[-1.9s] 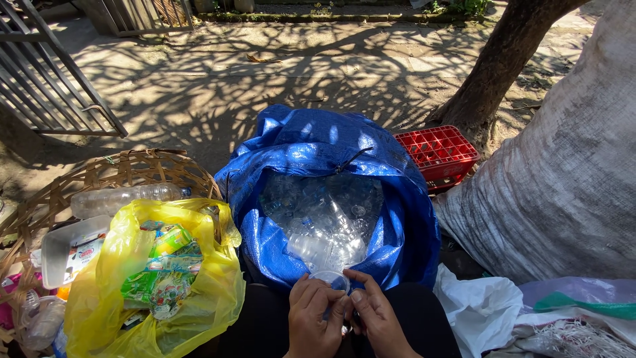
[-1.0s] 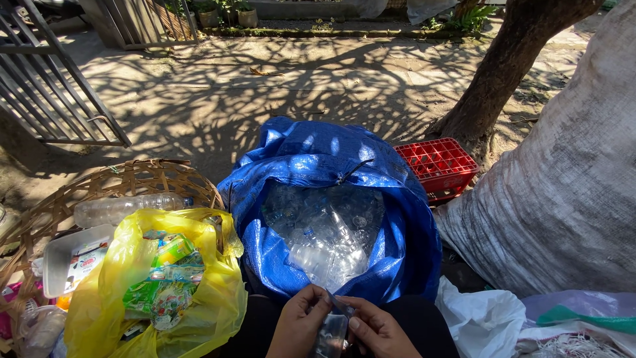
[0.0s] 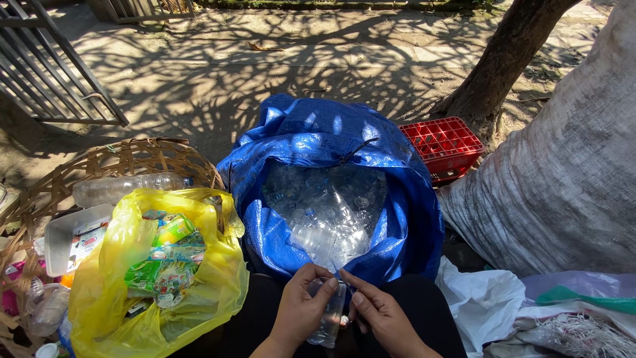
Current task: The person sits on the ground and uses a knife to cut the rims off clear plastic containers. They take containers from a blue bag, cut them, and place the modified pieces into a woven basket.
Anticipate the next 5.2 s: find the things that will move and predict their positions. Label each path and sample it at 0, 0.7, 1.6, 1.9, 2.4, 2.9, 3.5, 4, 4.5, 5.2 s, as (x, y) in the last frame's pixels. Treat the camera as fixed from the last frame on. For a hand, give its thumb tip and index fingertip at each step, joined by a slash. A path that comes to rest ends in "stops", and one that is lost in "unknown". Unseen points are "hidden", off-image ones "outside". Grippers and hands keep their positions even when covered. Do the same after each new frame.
red-handled knife: (346, 288) (356, 300) (368, 312) (368, 308) (351, 293) (348, 285) stops
right hand: (355, 295)/(341, 274) (360, 289)/(343, 273) (364, 282)/(343, 272) (364, 282)/(343, 278) (358, 293)/(342, 281) stops

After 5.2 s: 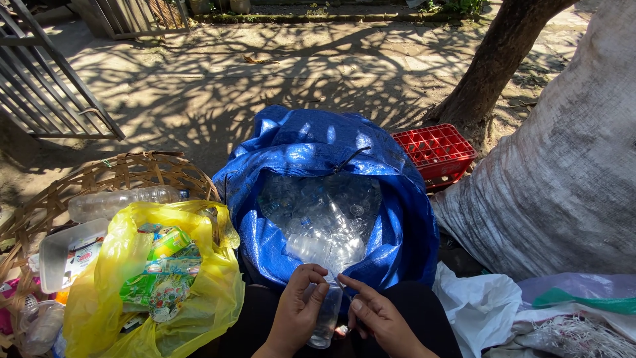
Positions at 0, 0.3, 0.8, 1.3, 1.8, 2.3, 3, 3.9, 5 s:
red-handled knife: (345, 292) (345, 293) (344, 291) (350, 298) (350, 298) (360, 317) (353, 309) (343, 296) (341, 293)
clear plastic cup: (325, 314) (323, 311) (322, 305) (323, 290) (326, 295) (327, 295) (328, 311) (325, 322) (322, 313)
left hand: (325, 288)/(324, 288) (327, 295)/(325, 298) (337, 300)/(330, 300) (341, 303)/(333, 304) (342, 306)/(340, 305) (344, 306)/(341, 306) (337, 296)/(330, 298) (321, 283)/(330, 279) (330, 292)/(328, 296)

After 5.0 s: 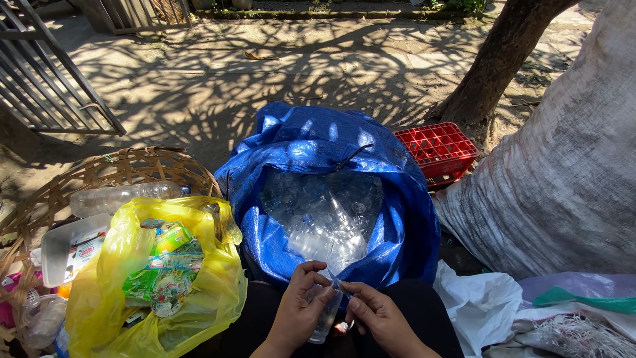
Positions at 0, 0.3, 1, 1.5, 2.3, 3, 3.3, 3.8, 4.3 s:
red-handled knife: (343, 292) (344, 290) (343, 294) (357, 284) (346, 287) (371, 301) (375, 301) (367, 299) (301, 330)
clear plastic cup: (324, 312) (324, 312) (322, 301) (324, 304) (322, 311) (327, 277) (306, 266) (319, 295) outside
left hand: (331, 292)/(330, 295) (329, 287)/(329, 288) (338, 297)/(332, 296) (337, 299)/(329, 299) (331, 294)/(327, 293) (337, 309)/(331, 306) (308, 280)/(301, 276) (314, 301)/(305, 299) outside
right hand: (352, 300)/(339, 287) (352, 302)/(339, 281) (351, 303)/(337, 283) (359, 288)/(350, 272) (354, 295)/(341, 279) (371, 285)/(349, 273) (357, 290)/(358, 305) (352, 308)/(341, 293) outside/(279, 334)

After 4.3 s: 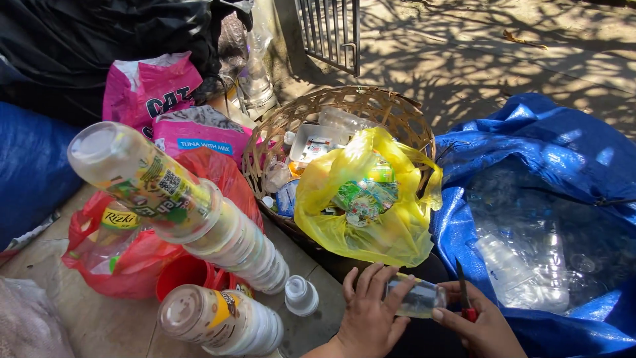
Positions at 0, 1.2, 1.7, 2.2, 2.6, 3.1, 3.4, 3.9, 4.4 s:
red-handled knife: (467, 303) (488, 313) (518, 313) (509, 300) (559, 300) (604, 326) (555, 322) (524, 311) (532, 325)
clear plastic cup: (414, 297) (299, 286) (328, 272) (328, 272) (328, 272) (328, 272) (328, 272) hidden hidden
clear plastic cup: hidden hidden hidden hidden (497, 244) (472, 244) (466, 235) (481, 269) (493, 276)
clear plastic cup: hidden hidden hidden hidden (524, 254) (572, 264) (528, 262) (527, 250) hidden
left hand: (407, 318)/(412, 278) (310, 292)/(270, 280) unknown
right hand: (436, 314)/(439, 292) (469, 288)/(458, 289) (513, 272)/(513, 270) (509, 263)/(510, 264) (534, 270)/(529, 272) (595, 294)/(592, 291) (549, 284)/(547, 282) (513, 280)/(505, 279) (538, 298)/(515, 284)

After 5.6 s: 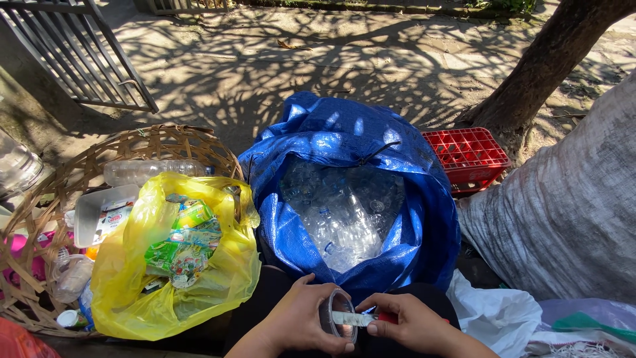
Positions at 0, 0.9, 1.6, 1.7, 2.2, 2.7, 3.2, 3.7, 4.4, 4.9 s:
red-handled knife: (373, 319) (374, 313) (368, 308) (368, 309) (373, 308) (371, 310) (373, 314) (378, 309) (382, 297) (382, 313)
clear plastic cup: (335, 316) (330, 321) (335, 293) (334, 292) (336, 300) (334, 308) (332, 311) (328, 316) (321, 319) (328, 314)
left hand: (350, 344)/(345, 310) (344, 339)/(344, 301) (359, 314)/(339, 264) (355, 314)/(337, 263) (352, 322)/(340, 273) (347, 336)/(343, 287) (340, 339)/(348, 297) (338, 332)/(343, 295) (319, 303)/(340, 289) (324, 334)/(314, 299)
right hand: (371, 329)/(358, 314) (365, 324)/(351, 302) (358, 313)/(351, 286) (357, 314)/(351, 290) (363, 314)/(353, 290) (362, 317)/(352, 295) (366, 321)/(352, 303) (369, 317)/(355, 298) (375, 302)/(364, 291) (359, 318)/(358, 311)

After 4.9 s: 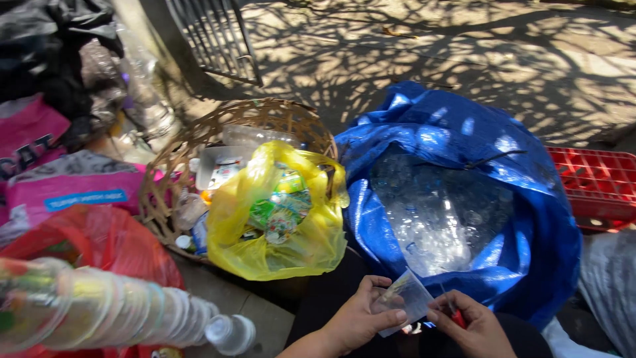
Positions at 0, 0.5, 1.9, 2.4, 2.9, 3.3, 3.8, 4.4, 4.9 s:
red-handled knife: (457, 318) (456, 314) (464, 248) (478, 256) (469, 275) (467, 318) (453, 316) (462, 309) (459, 310)
clear plastic cup: (401, 302) (214, 312) hidden hidden hidden hidden hidden hidden hidden
clear plastic cup: hidden hidden hidden (461, 242) (448, 241) (430, 283) stops
left hand: (399, 316)/(389, 285) (217, 333)/(199, 301) unknown
right hand: (431, 317)/(430, 310) (436, 312)/(432, 301) (453, 239)/(479, 234) (467, 238)/(478, 242) (443, 258)/(444, 254) (440, 321)/(444, 285) (453, 315)/(444, 287) stops

